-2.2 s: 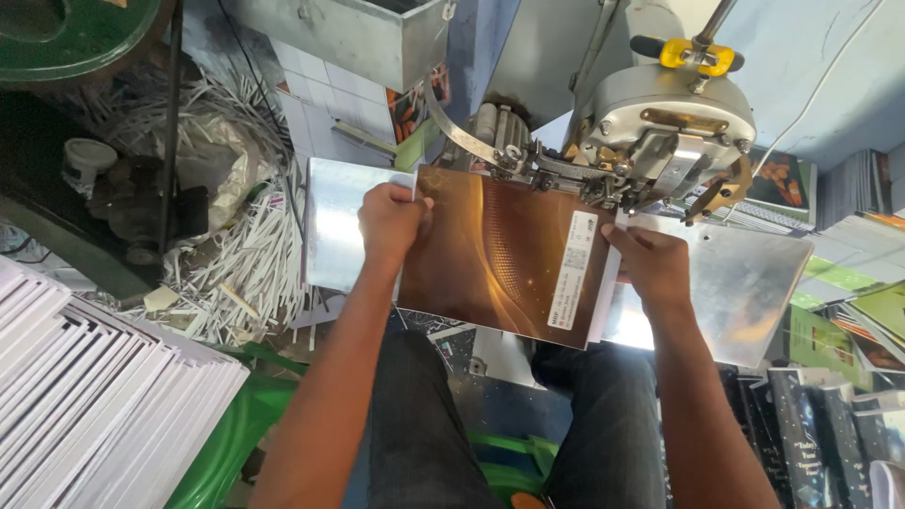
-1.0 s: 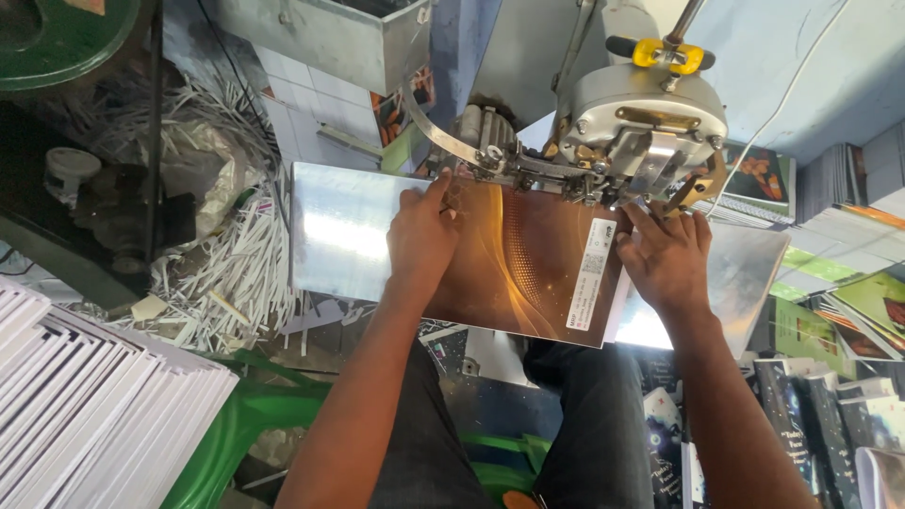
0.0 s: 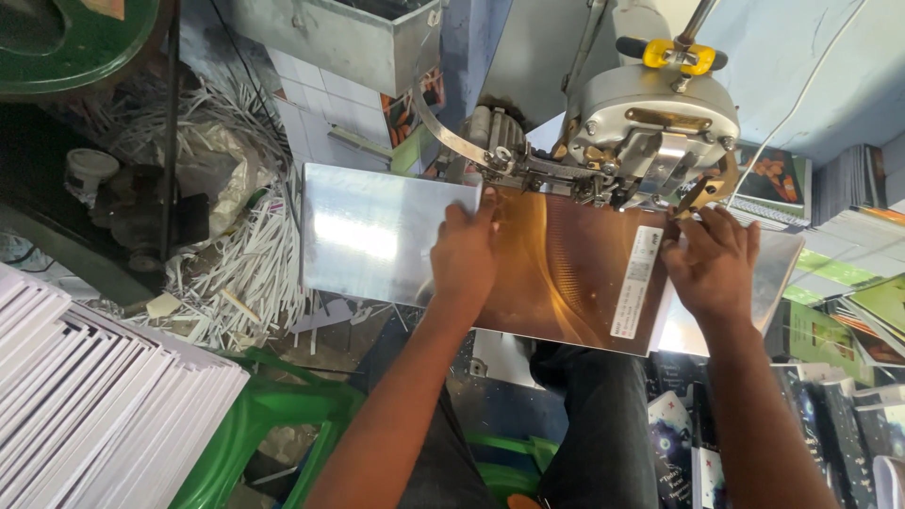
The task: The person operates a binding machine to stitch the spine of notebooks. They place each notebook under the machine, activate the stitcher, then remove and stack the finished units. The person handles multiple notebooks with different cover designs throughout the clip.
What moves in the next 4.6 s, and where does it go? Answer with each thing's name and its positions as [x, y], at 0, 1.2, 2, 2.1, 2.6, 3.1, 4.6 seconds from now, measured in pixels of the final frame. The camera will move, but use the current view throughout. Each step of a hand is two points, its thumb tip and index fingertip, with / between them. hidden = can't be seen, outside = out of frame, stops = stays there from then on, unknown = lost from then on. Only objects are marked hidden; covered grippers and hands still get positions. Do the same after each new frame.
brown noteX notebook with gold brain design: [568, 271] [634, 286] [663, 290] [665, 290] [668, 291] [671, 296] outside
left hand: [494, 230]/[493, 192] [553, 237]/[556, 201] [573, 259]/[576, 224] [577, 260]/[583, 218] [580, 262]/[584, 219] [581, 266]/[584, 223] outside
right hand: [667, 248]/[679, 217] [637, 243]/[648, 208] [634, 243]/[647, 211] [638, 243]/[649, 208] [642, 244]/[652, 209] [646, 256]/[662, 222] outside

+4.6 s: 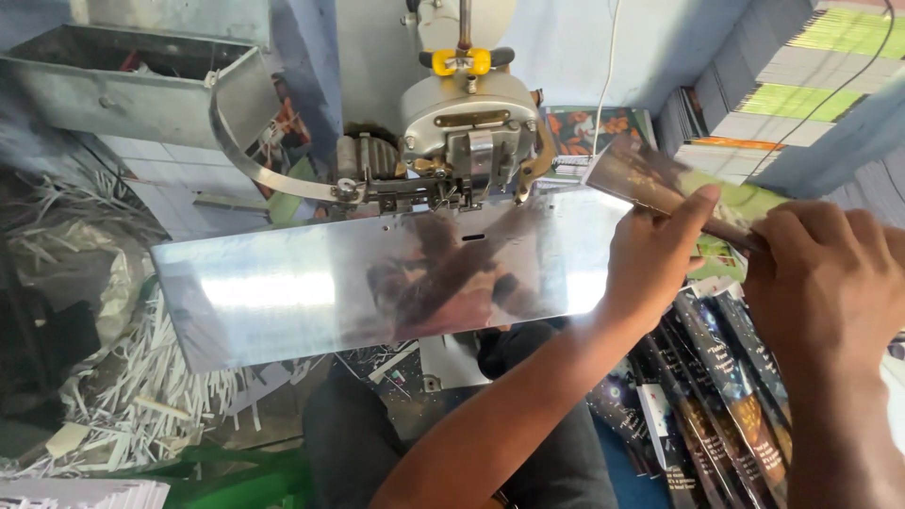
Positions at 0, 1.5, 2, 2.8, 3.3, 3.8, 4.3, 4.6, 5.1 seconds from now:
brown noteX notebook with gold brain design: [687, 195] [651, 280] [728, 303] outside [868, 387] stops
left hand: [705, 196]/[704, 220] [586, 261]/[593, 263] [615, 262]/[619, 257] [602, 263]/[604, 252] [604, 265]/[606, 252] [604, 264]/[605, 252] [590, 261]/[589, 247] [577, 259]/[575, 243] [566, 257]/[566, 240]
right hand: [768, 247]/[773, 251] [694, 358]/[688, 345] [754, 389]/[758, 377] outside/[897, 413] [781, 392]/[758, 398] [829, 347]/[797, 354] [811, 284]/[777, 285] [759, 256]/[732, 255] [685, 237]/[656, 237]

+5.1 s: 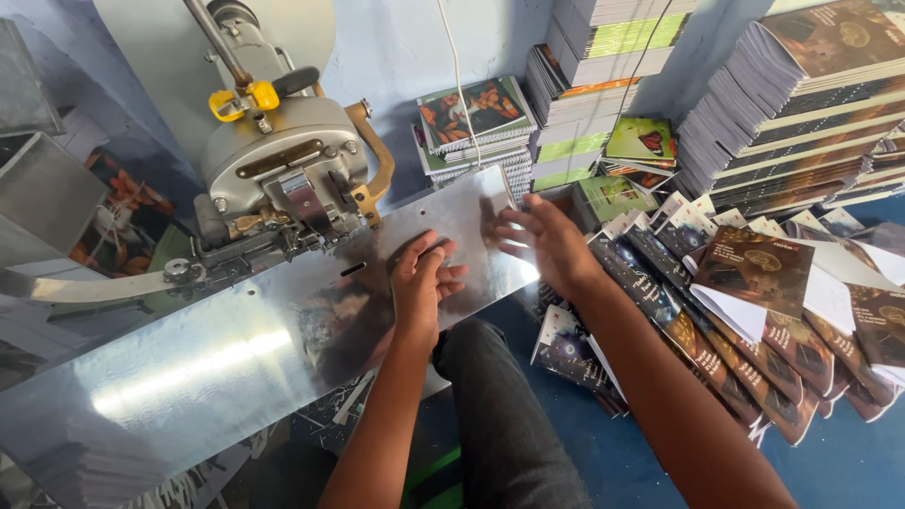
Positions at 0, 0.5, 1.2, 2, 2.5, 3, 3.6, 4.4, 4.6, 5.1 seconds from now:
left hand: [437, 252]/[436, 234] [408, 272]/[411, 257] [281, 324]/[283, 303] [29, 484]/[11, 458] outside outside outside outside outside outside
right hand: [534, 198]/[521, 201] [463, 231]/[450, 224] [344, 264]/[335, 256] [316, 276]/[308, 269] [308, 283]/[302, 273] [305, 291]/[297, 276] [184, 359]/[179, 341] outside outside outside

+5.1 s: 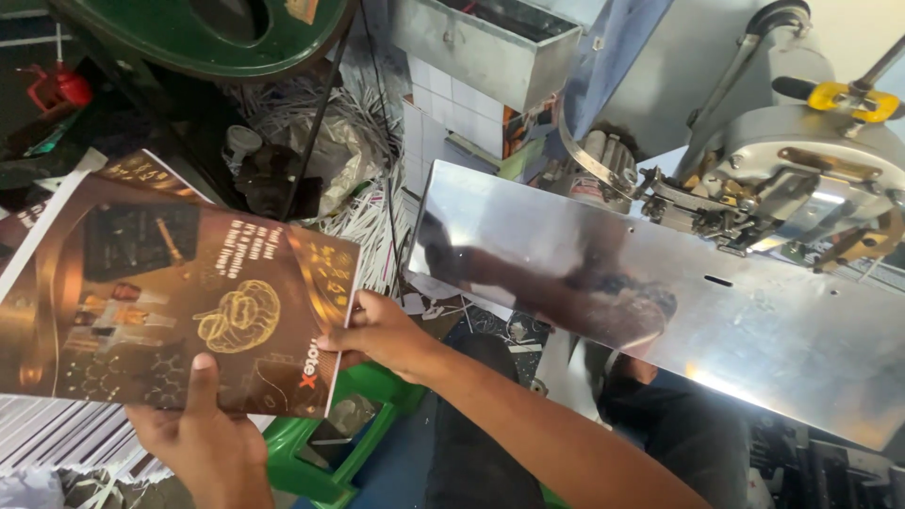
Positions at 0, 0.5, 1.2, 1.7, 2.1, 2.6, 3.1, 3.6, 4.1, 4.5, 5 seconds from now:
brown noteX notebook with gold brain design: [177, 300] [350, 251] [511, 257] [536, 268] [532, 263] [500, 257] [452, 244] [428, 236] [440, 193] [470, 215] [505, 235]
left hand: [209, 361]/[150, 344] [320, 300]/[296, 259] [471, 240]/[490, 217] [502, 241]/[528, 204] [442, 240]/[423, 217] [406, 296]/[411, 268] [375, 300]/[371, 268] [331, 274]/[331, 248] [294, 155]/[334, 168] [380, 167]/[385, 152] [434, 179]/[423, 170]
right hand: [325, 338]/[326, 308] [469, 271]/[493, 229] [577, 306]/[568, 293] [596, 322]/[584, 306] [598, 320]/[588, 307] [581, 311]/[568, 297] [557, 293]/[570, 244] [537, 321]/[531, 298] [526, 265]/[515, 245] [550, 223]/[538, 217] [581, 225]/[586, 233]

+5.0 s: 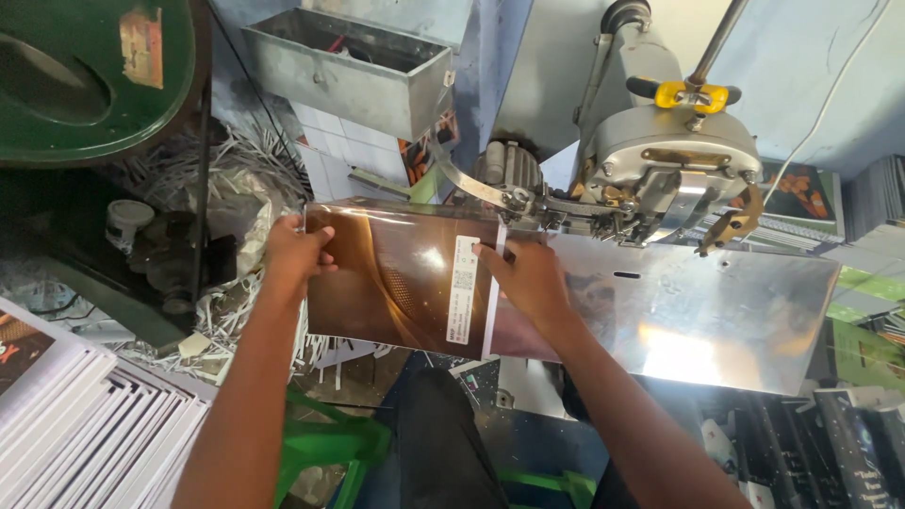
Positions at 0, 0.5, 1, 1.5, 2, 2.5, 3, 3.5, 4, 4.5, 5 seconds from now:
brown noteX notebook with gold brain design: [404, 279] [445, 287] [512, 296] [547, 297] [545, 293] [554, 296] [559, 303] [555, 308] [573, 311] [605, 315] [614, 316]
left hand: [330, 229]/[317, 222] [377, 238]/[351, 236] [439, 244]/[413, 240] [478, 248]/[451, 244] [478, 244]/[450, 241] [489, 247]/[464, 218] [487, 253]/[472, 231] [482, 256]/[466, 234] [500, 265]/[488, 238] [529, 273]/[520, 239] [538, 275]/[529, 240]
right hand: [477, 252]/[487, 257] [525, 256]/[540, 262] [594, 260]/[618, 275] [641, 272]/[668, 228] [639, 269]/[657, 228] [644, 274]/[662, 235] [646, 275]/[669, 237] [644, 284]/[663, 245] [665, 284]/[684, 245] [703, 288]/[724, 249] [719, 289]/[734, 251]

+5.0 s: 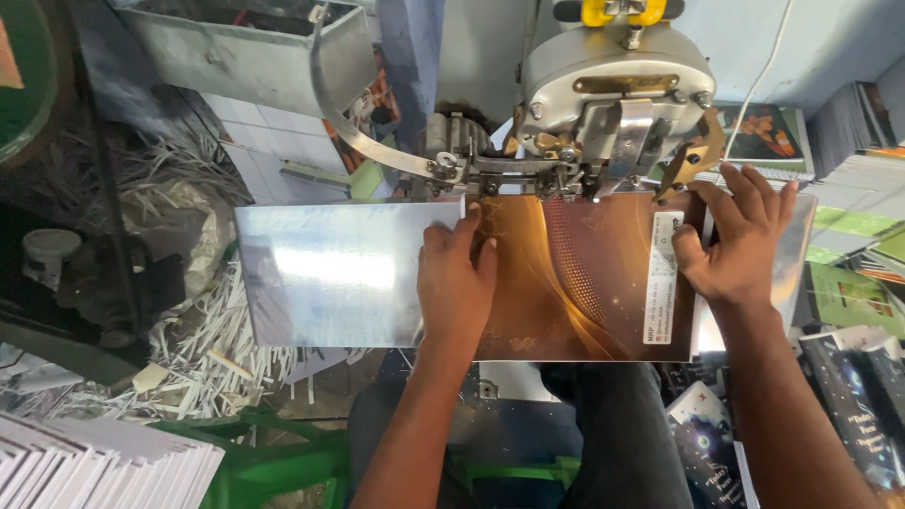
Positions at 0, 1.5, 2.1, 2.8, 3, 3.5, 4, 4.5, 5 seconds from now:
brown noteX notebook with gold brain design: [580, 279] [664, 282] [673, 282] [680, 288] [704, 294] [842, 286] outside [887, 252] [883, 291]
left hand: [493, 245]/[477, 208] [568, 270]/[559, 214] [576, 275]/[568, 219] [582, 278]/[574, 222] [619, 299]/[611, 249] [773, 312]/[736, 249] outside [831, 247]/[829, 244] [815, 252]/[820, 249]
right hand: [686, 233]/[698, 191] [639, 235]/[650, 195] [648, 238]/[665, 208] [687, 259]/[687, 189] [714, 261]/[723, 189] [872, 260]/outside outside [891, 377]/outside outside/[893, 381]

